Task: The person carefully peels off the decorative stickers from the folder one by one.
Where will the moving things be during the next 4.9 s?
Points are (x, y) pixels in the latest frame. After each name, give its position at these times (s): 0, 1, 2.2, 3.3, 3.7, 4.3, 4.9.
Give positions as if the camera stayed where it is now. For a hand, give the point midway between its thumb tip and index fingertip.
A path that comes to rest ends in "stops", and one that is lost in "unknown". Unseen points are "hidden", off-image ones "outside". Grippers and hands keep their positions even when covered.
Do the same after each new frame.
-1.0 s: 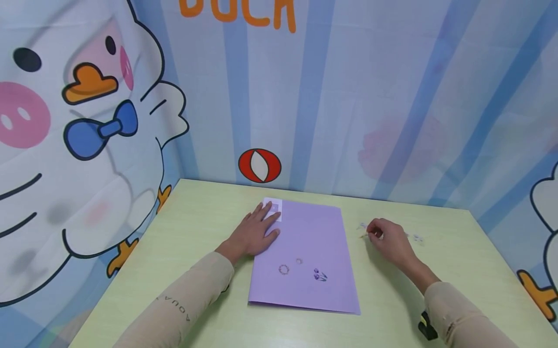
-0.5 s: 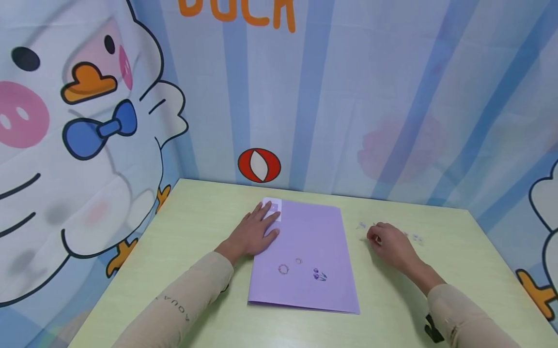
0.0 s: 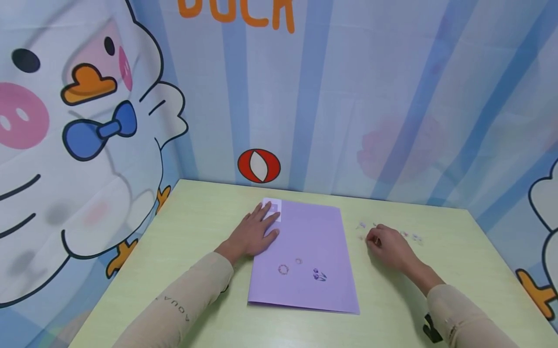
right hand: (360, 236) (356, 234) (321, 254) (313, 268) (314, 269) (315, 266) (317, 265)

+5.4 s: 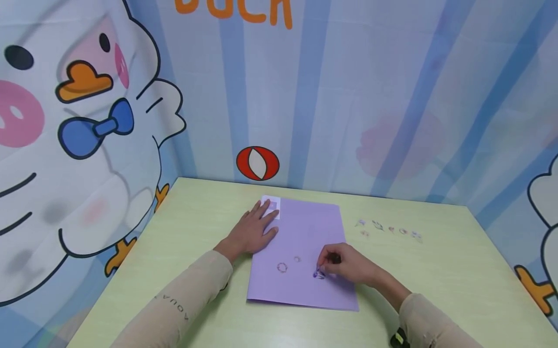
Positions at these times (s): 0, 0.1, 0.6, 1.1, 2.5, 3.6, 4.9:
purple petals sticker: (319, 275) (319, 274) (321, 269) (326, 254) (379, 225) (381, 239) hidden
right hand: (317, 261) (317, 261) (319, 256) (324, 243) (375, 222) (377, 234) (352, 226)

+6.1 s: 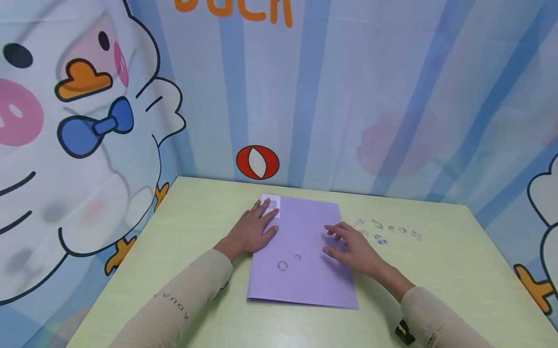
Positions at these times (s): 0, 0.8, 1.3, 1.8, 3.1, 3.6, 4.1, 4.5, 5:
small wreath sticker: (297, 257) (297, 257) (297, 257) (297, 257) (298, 260) (297, 260) (297, 261) (298, 258) (314, 244)
right hand: (320, 233) (298, 245) (296, 253) (295, 253) (296, 252) (297, 253) (298, 253) (300, 250) (312, 237)

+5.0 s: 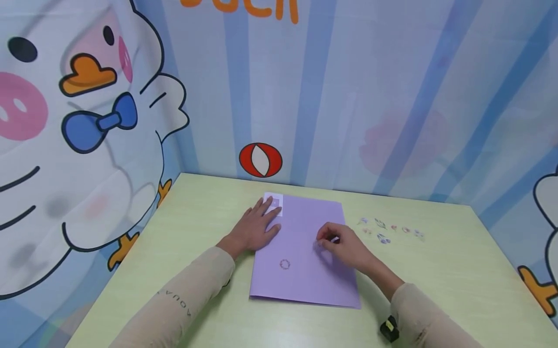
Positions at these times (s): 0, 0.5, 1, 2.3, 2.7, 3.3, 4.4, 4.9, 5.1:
small wreath sticker: (316, 244) (336, 232) (348, 229) (396, 233) (397, 237) (399, 241) hidden (399, 242) (399, 242)
right hand: (314, 236) (331, 223) (344, 222) (389, 227) (391, 233) (391, 233) (372, 226) (340, 219) (333, 221)

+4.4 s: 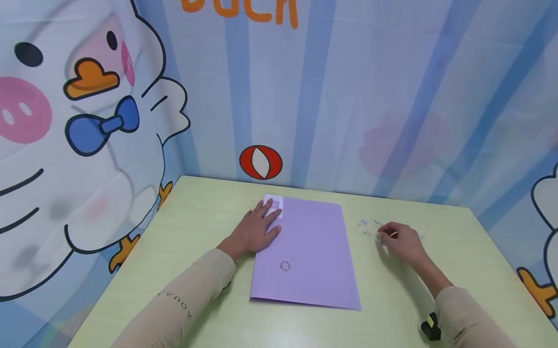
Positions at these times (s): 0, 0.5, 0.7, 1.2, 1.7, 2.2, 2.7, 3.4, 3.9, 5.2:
right hand: (371, 228) (340, 221) (333, 223) (316, 230) (298, 239) (289, 249) (286, 259) (285, 263) (284, 262) (289, 254)

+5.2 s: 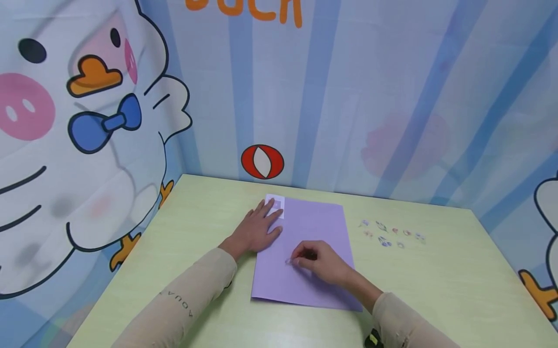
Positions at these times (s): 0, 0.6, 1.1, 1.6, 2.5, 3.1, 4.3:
large ring wreath sticker: (289, 261) (299, 256) (303, 253) (324, 236) (382, 222) (406, 232) (415, 247)
right hand: (290, 254) (296, 248) (303, 243) (324, 228) (377, 216) (399, 224) (406, 236)

